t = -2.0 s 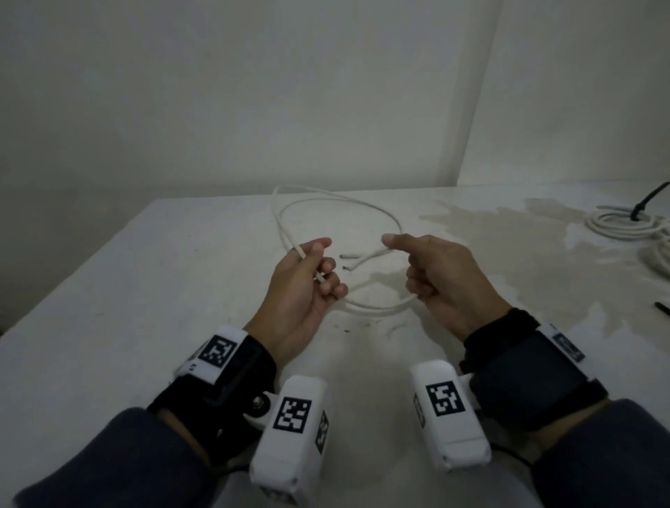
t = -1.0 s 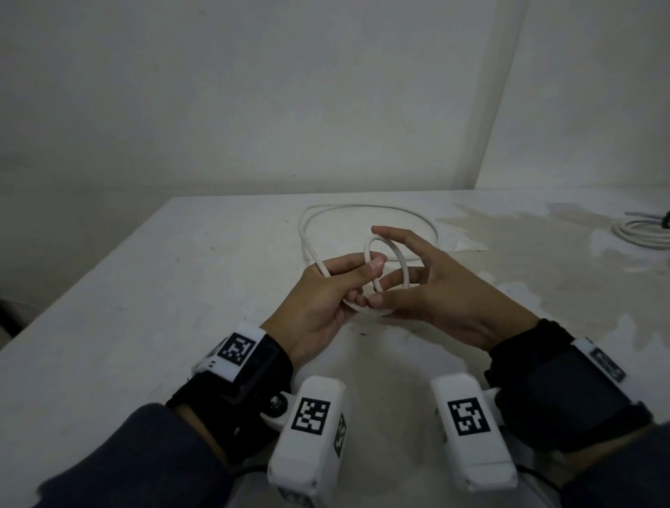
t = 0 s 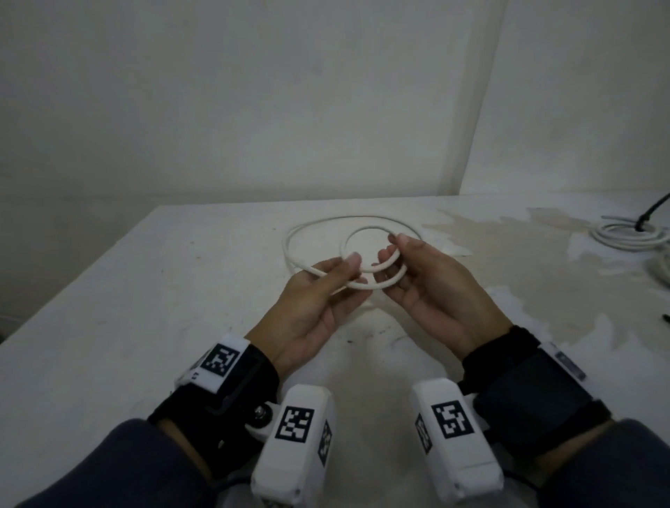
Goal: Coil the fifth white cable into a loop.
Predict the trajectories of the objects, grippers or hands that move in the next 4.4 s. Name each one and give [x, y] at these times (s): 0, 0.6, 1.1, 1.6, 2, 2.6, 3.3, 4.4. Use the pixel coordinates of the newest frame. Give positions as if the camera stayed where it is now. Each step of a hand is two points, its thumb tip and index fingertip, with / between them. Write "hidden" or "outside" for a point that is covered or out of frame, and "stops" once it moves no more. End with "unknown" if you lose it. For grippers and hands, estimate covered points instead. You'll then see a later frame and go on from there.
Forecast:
white cable: [358, 252] [369, 251] [362, 263] [400, 243] [418, 234] [396, 143] [382, 128] [403, 154]
left hand: [355, 257]/[362, 256] [351, 252]/[374, 254] [331, 247]/[337, 254] [372, 256]/[381, 287] [376, 236]/[377, 267] [355, 103]/[354, 136] [358, 73]/[379, 102] [352, 171]/[365, 178]
right hand: [393, 239]/[387, 238] [373, 257]/[358, 261] [374, 244]/[373, 266] [370, 252]/[381, 270] [385, 220]/[402, 228] [374, 137]/[400, 56] [382, 98]/[384, 99] [440, 104]/[431, 87]

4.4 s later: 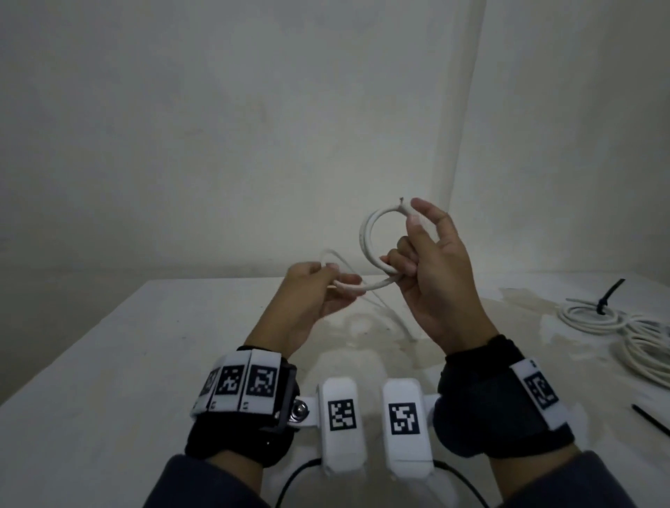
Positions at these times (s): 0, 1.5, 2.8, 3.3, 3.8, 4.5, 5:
white cable: [381, 253] [356, 277] [372, 270] [432, 231] [396, 239] [360, 276] [361, 278]
left hand: [337, 265]/[349, 271] [359, 224]/[369, 244] [374, 214]/[377, 222] [387, 268]/[387, 318] [355, 231]/[370, 221] [350, 240]/[378, 222] [360, 232]/[373, 238]
right hand: [409, 218]/[401, 204] [372, 232]/[370, 229] [388, 214]/[392, 250] [478, 206]/[466, 228] [430, 210]/[422, 242] [373, 234]/[373, 238] [371, 230]/[373, 233]

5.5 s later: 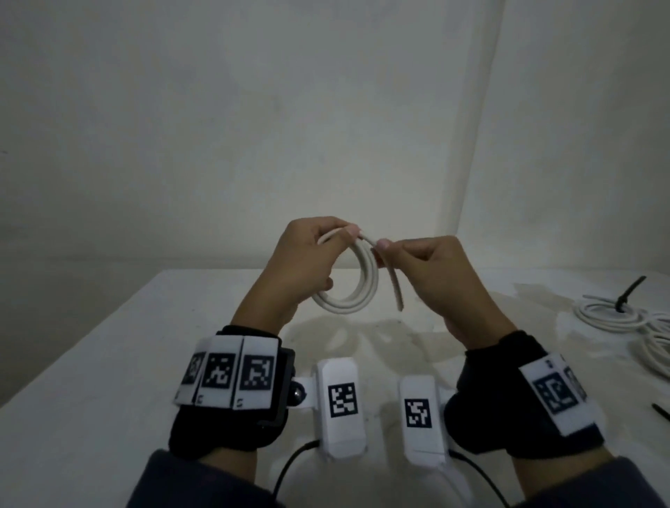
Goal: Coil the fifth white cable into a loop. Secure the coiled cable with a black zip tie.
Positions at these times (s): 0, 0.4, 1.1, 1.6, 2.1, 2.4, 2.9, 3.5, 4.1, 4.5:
white cable: [348, 270] [350, 253] [381, 301] [395, 292] [388, 292] [387, 288] [386, 288] [463, 378] [399, 371] [393, 378]
black zip tie: [662, 412] [662, 412] [662, 412] [662, 412] [662, 412] [662, 412] [662, 412] [575, 378] [480, 340] [425, 344]
left hand: [352, 224]/[364, 236] [343, 203]/[359, 212] [379, 239]/[388, 267] [384, 244]/[398, 256] [379, 239]/[391, 257] [380, 235]/[389, 251] [375, 247]/[381, 251] [453, 328]/[460, 337] [394, 326]/[390, 337] [394, 335]/[392, 345]
right hand: [378, 238]/[368, 250] [381, 236]/[373, 227] [379, 268]/[364, 255] [390, 265]/[388, 235] [390, 252]/[391, 246] [395, 242]/[389, 238] [388, 257]/[382, 240] [599, 382]/[611, 378] [457, 311]/[458, 310] [416, 333]/[417, 327]

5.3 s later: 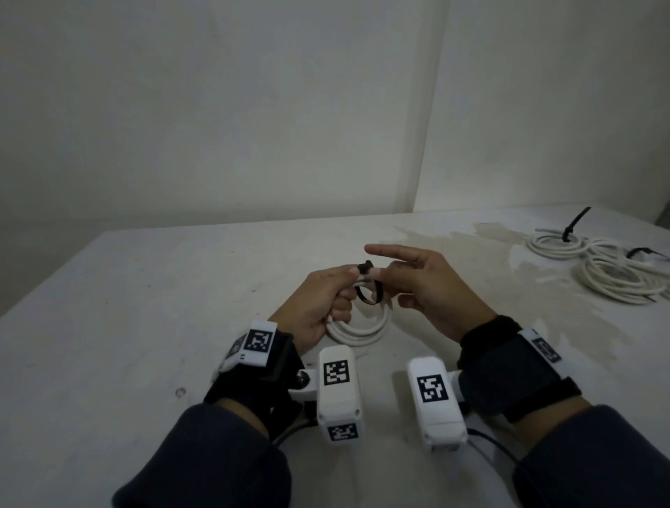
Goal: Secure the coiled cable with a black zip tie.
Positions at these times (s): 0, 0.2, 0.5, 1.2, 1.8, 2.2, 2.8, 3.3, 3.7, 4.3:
white cable: [358, 313] [359, 314] [359, 315] [364, 317] [366, 317] [369, 323] [376, 330] [384, 339] [376, 327] [379, 326]
black zip tie: [370, 284] [370, 286] [371, 287] [366, 284] [370, 278] [374, 278] [386, 287] [406, 280] [392, 264] [400, 265]
left hand: [355, 269]/[372, 271] [356, 269]/[375, 272] [358, 269]/[375, 274] [361, 271]/[376, 275] [362, 272]/[377, 274] [365, 278]/[385, 279] [378, 283]/[394, 291] [391, 295]/[391, 307] [377, 280]/[376, 290] [397, 279]/[382, 292]
right hand: [370, 271]/[364, 249] [371, 281]/[358, 256] [371, 279]/[358, 262] [364, 278]/[363, 261] [370, 293]/[368, 267] [372, 289]/[376, 282] [382, 266]/[394, 245] [404, 255]/[442, 253] [387, 255]/[411, 253] [391, 265]/[393, 273]

